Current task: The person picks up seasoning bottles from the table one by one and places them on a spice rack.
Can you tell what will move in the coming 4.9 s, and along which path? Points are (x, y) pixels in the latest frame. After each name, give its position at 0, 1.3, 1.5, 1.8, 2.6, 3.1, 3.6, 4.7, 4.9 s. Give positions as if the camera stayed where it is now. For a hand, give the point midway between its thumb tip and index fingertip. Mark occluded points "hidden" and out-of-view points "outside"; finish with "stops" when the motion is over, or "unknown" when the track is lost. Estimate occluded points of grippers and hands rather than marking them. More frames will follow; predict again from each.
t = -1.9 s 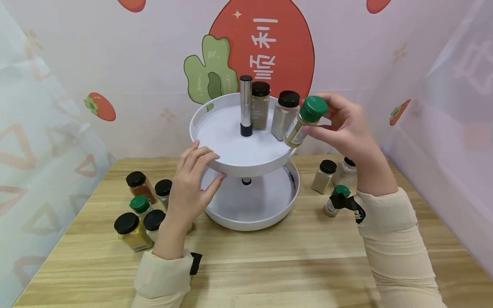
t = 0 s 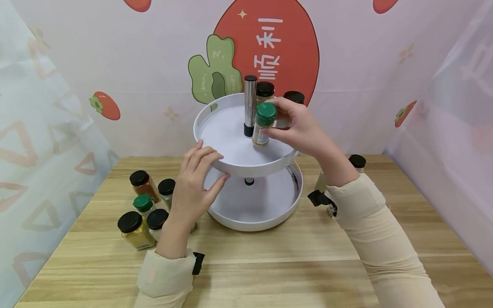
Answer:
green-capped spice bottle: (263, 124) (253, 127) stops
right hand: (259, 120) (248, 121) (248, 121) (252, 119) (287, 122) (326, 131) (344, 156) (344, 191) (344, 195)

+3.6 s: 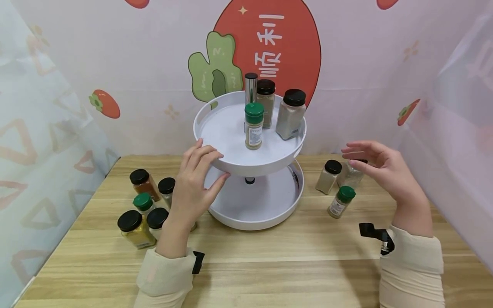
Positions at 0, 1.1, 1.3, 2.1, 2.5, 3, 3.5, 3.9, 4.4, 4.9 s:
green-capped spice bottle: (341, 202) (341, 202) (341, 202) (339, 201) (337, 201) (338, 194) (342, 181) (338, 175) (332, 171) (330, 155)
right hand: (346, 155) (346, 191) (346, 194) (338, 199) (335, 197) (336, 190) (340, 179) (337, 172) (330, 167) (331, 150)

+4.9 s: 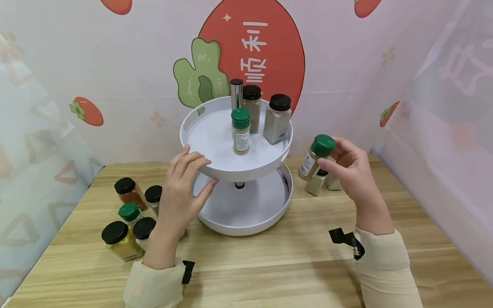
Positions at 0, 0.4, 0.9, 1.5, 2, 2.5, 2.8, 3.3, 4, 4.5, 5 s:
green-capped spice bottle: (315, 157) (306, 134) (273, 128) (262, 128) (259, 130) stops
right hand: (316, 153) (306, 128) (272, 123) (261, 123) (256, 123) (258, 125) (261, 128) (276, 138) (306, 145) (335, 151) (345, 158)

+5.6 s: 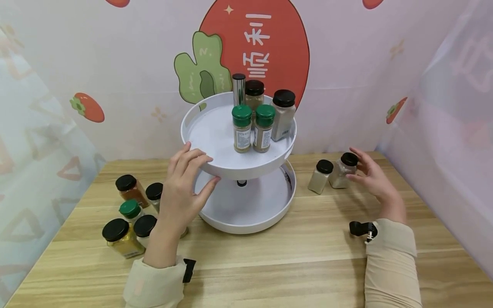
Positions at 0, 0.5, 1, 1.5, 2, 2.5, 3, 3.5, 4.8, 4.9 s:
large black-lidded glass jar: (343, 171) (345, 173) (346, 173) (343, 175) (348, 170) (356, 164) (350, 161) (335, 158) (257, 133) (256, 133)
right hand: (347, 160) (344, 163) (343, 165) (340, 166) (349, 161) (358, 154) (351, 150) (339, 148) (262, 120) (259, 123)

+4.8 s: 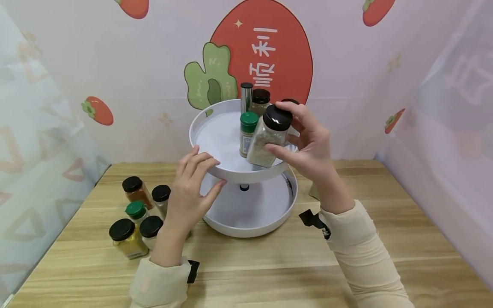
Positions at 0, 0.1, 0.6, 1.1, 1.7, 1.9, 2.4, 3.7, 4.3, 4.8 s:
large black-lidded glass jar: (268, 137) (266, 137) (257, 146) stops
small black-lidded jar of pale powder: (314, 191) (314, 191) (314, 191) (314, 191) (314, 191) (314, 191) (314, 191) (314, 191) (325, 182) (325, 182)
right hand: (269, 126) (267, 128) (256, 141) (251, 143) (257, 142) (260, 143) (288, 142) (326, 162) (318, 172) (317, 174)

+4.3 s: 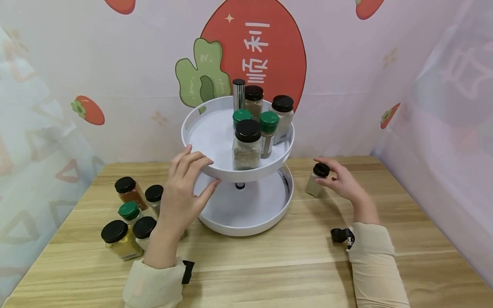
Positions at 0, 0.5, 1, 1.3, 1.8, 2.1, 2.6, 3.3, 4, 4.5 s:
small black-lidded jar of pale powder: (317, 180) (316, 179) (316, 181) (317, 176) (320, 172) (320, 171) (322, 170) (320, 171) (318, 173) (315, 176)
left hand: (211, 173) (211, 174) (211, 173) (211, 174) (211, 174) (212, 174) (214, 176) (219, 176) (179, 157) (178, 143)

